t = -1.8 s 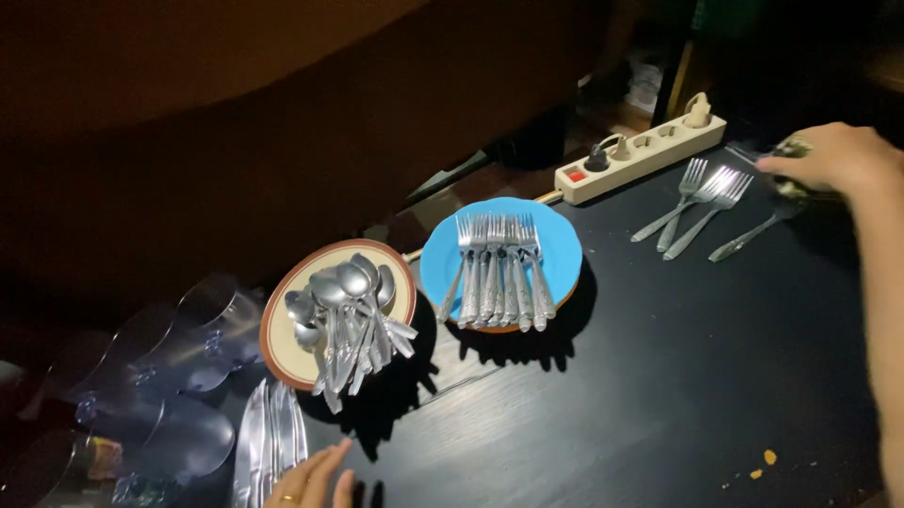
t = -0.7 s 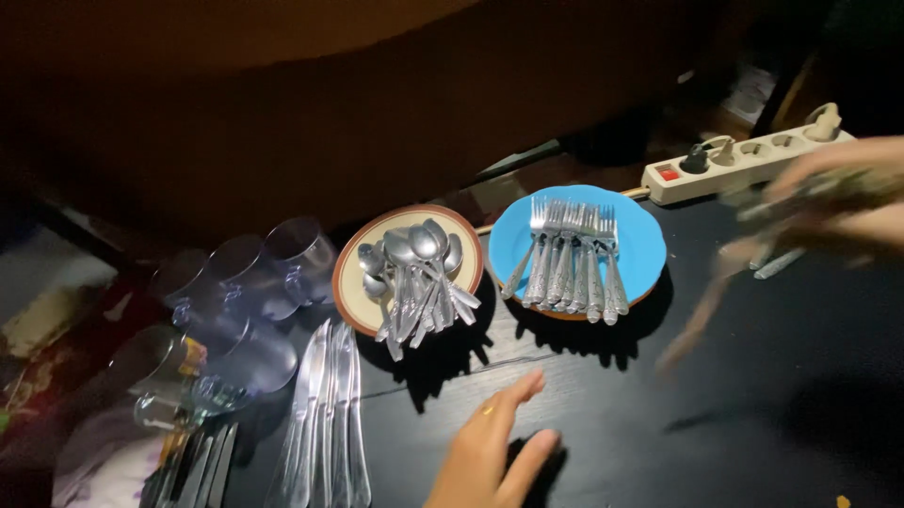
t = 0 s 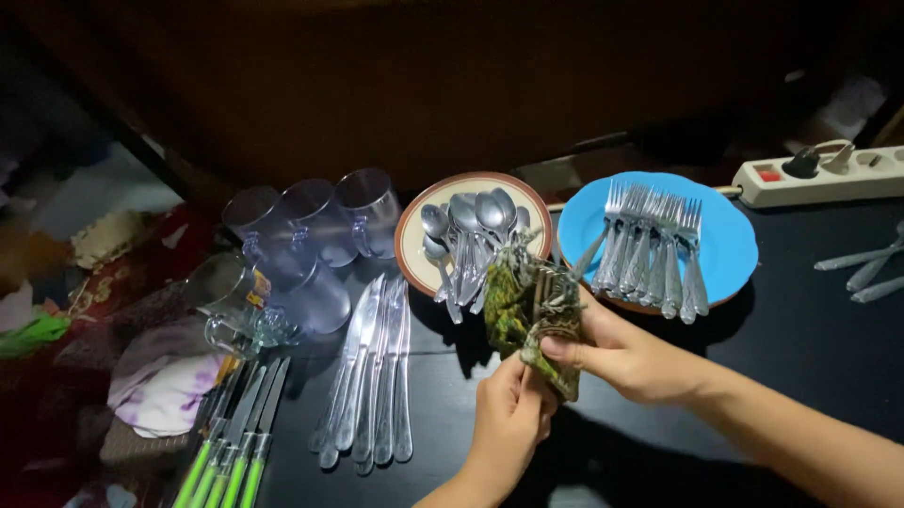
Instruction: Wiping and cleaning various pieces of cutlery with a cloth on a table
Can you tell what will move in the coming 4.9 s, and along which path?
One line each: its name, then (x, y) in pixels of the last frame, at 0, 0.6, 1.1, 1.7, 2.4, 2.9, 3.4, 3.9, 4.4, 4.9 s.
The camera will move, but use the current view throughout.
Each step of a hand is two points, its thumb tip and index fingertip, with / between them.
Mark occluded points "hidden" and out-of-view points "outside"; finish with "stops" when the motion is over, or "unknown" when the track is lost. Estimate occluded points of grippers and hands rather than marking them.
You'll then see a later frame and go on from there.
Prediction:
green patterned cloth: (531, 313) (565, 296) (544, 343) (549, 401) outside outside (890, 168) (592, 262) (589, 267) (626, 232)
silver fork: (533, 353) (555, 342) (534, 358) (509, 345) (670, 238) (656, 257) hidden hidden hidden hidden
silver fork: (884, 288) (884, 288) (884, 288) (884, 288) (884, 288) (884, 288) (791, 277) (571, 305) (571, 315) (584, 289)
left hand: (539, 374)/(539, 399) (557, 357)/(565, 390) (534, 370)/(539, 399) (468, 287)/(516, 285) (690, 151)/(689, 151) (682, 210)/(674, 183) (715, 302)/(693, 261) (561, 325)/(572, 352) (571, 330)/(578, 362) (573, 327)/(580, 360)
right hand: (547, 342)/(526, 296) (563, 289)/(565, 247) (533, 349)/(519, 327) (531, 390)/(537, 392) outside outside (842, 177)/(840, 164) (603, 235)/(566, 235) (567, 261)/(561, 249) (603, 219)/(610, 205)

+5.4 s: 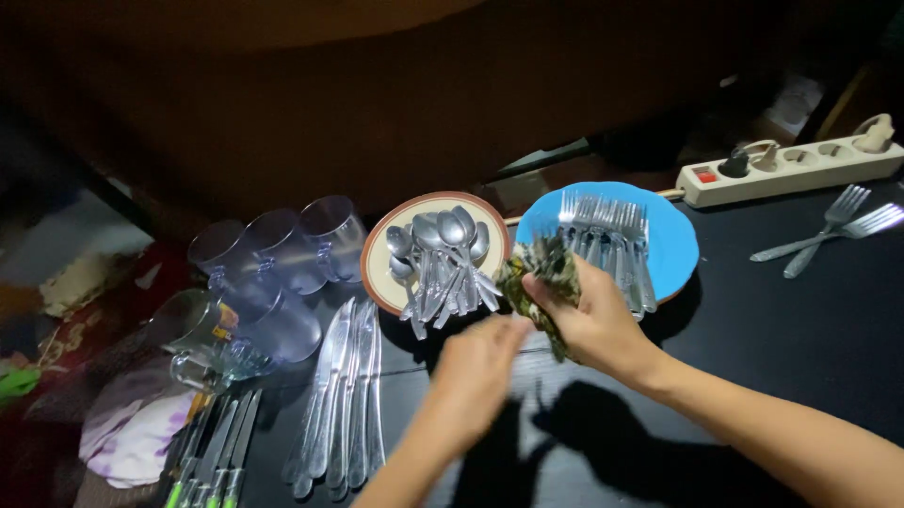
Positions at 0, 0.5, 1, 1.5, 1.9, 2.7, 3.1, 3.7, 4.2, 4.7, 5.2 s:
green patterned cloth: (542, 285) (542, 339) (871, 131) outside outside (555, 258) (568, 250) (565, 277) (546, 319) (740, 218) (862, 210)
silver fork: (540, 296) (518, 294) (584, 213) (599, 251) hidden hidden hidden hidden hidden hidden hidden
silver fork: (823, 236) (823, 236) (823, 236) (823, 236) (820, 200) (555, 290) (564, 279) (554, 255) (507, 251) (601, 168) (589, 244)
left hand: (520, 320)/(502, 341) (484, 244)/(512, 245) (565, 138)/(582, 142) (615, 197)/(608, 180) (650, 220)/(649, 204) (560, 304)/(574, 330) (568, 294)/(580, 327) (558, 289)/(568, 324) (477, 162)/(517, 176) (545, 98)/(566, 103) (619, 196)/(603, 178)
right hand: (520, 286)/(516, 279) (507, 323)/(528, 339) (837, 138)/(844, 137) (873, 203)/outside (895, 125)/outside (547, 256)/(537, 241) (554, 236)/(555, 230) (546, 250)/(544, 268) (544, 302)/(535, 309) (762, 210)/(705, 219) (837, 187)/(898, 186)

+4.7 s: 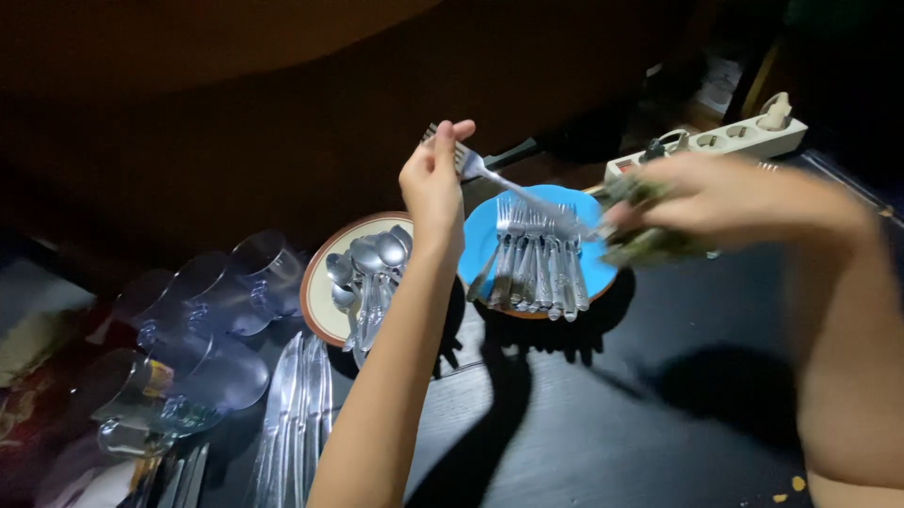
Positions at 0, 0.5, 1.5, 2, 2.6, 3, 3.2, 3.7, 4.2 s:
green patterned cloth: (643, 222) (769, 192) (725, 134) (504, 269) (461, 287) (523, 208) (466, 313) (465, 356) (552, 296)
silver fork: (511, 186) (528, 253) hidden hidden hidden hidden hidden hidden hidden
silver fork: (735, 215) (734, 216) (674, 202) (486, 306) (483, 314) (462, 275) (474, 309) (451, 305) (447, 209)
left hand: (444, 125)/(470, 126) (546, 204)/(532, 188) (606, 295)/(596, 256) (483, 329)/(500, 354) (479, 331)/(496, 358) (458, 326)/(475, 358) (475, 336)/(479, 373) (402, 258)/(427, 265) (395, 163)/(426, 163)
right hand: (659, 212)/(614, 225) (743, 173)/(796, 166) (668, 130)/(672, 120) (517, 211)/(483, 232) (464, 277)/(471, 292) (519, 185)/(547, 233) (447, 307)/(463, 325) (450, 329)/(454, 353) (540, 289)/(549, 296)

